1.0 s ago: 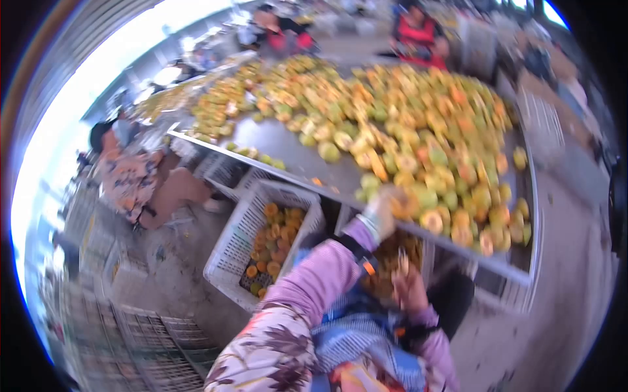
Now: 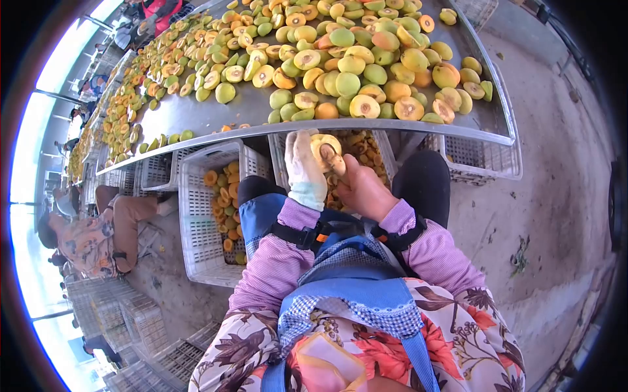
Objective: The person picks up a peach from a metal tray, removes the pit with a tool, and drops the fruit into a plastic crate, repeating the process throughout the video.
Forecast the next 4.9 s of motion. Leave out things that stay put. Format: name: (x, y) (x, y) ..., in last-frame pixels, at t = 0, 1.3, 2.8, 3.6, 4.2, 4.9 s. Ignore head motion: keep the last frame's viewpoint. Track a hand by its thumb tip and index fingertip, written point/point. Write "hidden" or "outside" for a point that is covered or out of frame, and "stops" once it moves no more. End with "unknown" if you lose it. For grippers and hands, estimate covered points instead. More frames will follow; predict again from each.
yellow peach half: (325, 150) (326, 157) (316, 168) (305, 161) (305, 160) (311, 158)
metal pitting tool: (337, 165) (336, 173) (325, 179) (313, 172) (314, 173) (318, 168)
left hand: (304, 136)/(318, 134) (304, 145)/(317, 140) (307, 155)/(318, 152) (288, 148)/(304, 145) (299, 149)/(308, 146) (302, 151)/(308, 143)
right hand: (342, 185)/(347, 172) (336, 190)/(342, 178) (330, 195)/(335, 182) (318, 188)/(319, 170) (319, 188)/(323, 176) (314, 180)/(321, 170)

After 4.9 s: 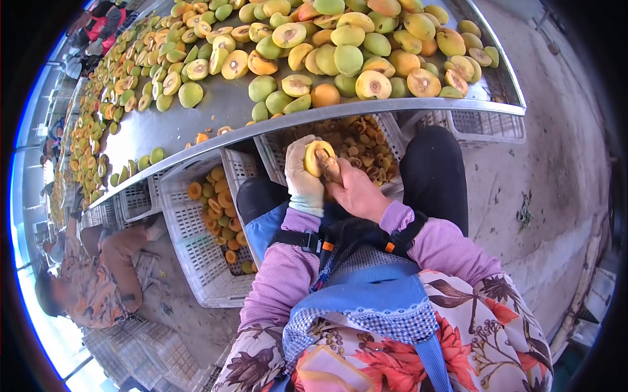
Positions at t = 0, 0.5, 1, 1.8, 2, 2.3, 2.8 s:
yellow peach half: (319, 157) (321, 165) (332, 181) (327, 170) (327, 168) (315, 165) (311, 173)
metal pitting tool: (331, 169) (333, 176) (340, 189) (333, 187) (336, 181) (329, 179) (331, 179)
left hand: (306, 150)/(311, 139) (305, 145)/(320, 146) (335, 168)/(340, 167) (322, 152)/(327, 151) (319, 151)/(324, 149) (294, 150)/(303, 148) (287, 156)/(302, 151)
right hand: (329, 184)/(334, 169) (338, 193)/(338, 177) (350, 206)/(347, 187) (336, 205)/(336, 199) (346, 197)/(346, 184) (342, 190)/(343, 179) (333, 195)/(335, 175)

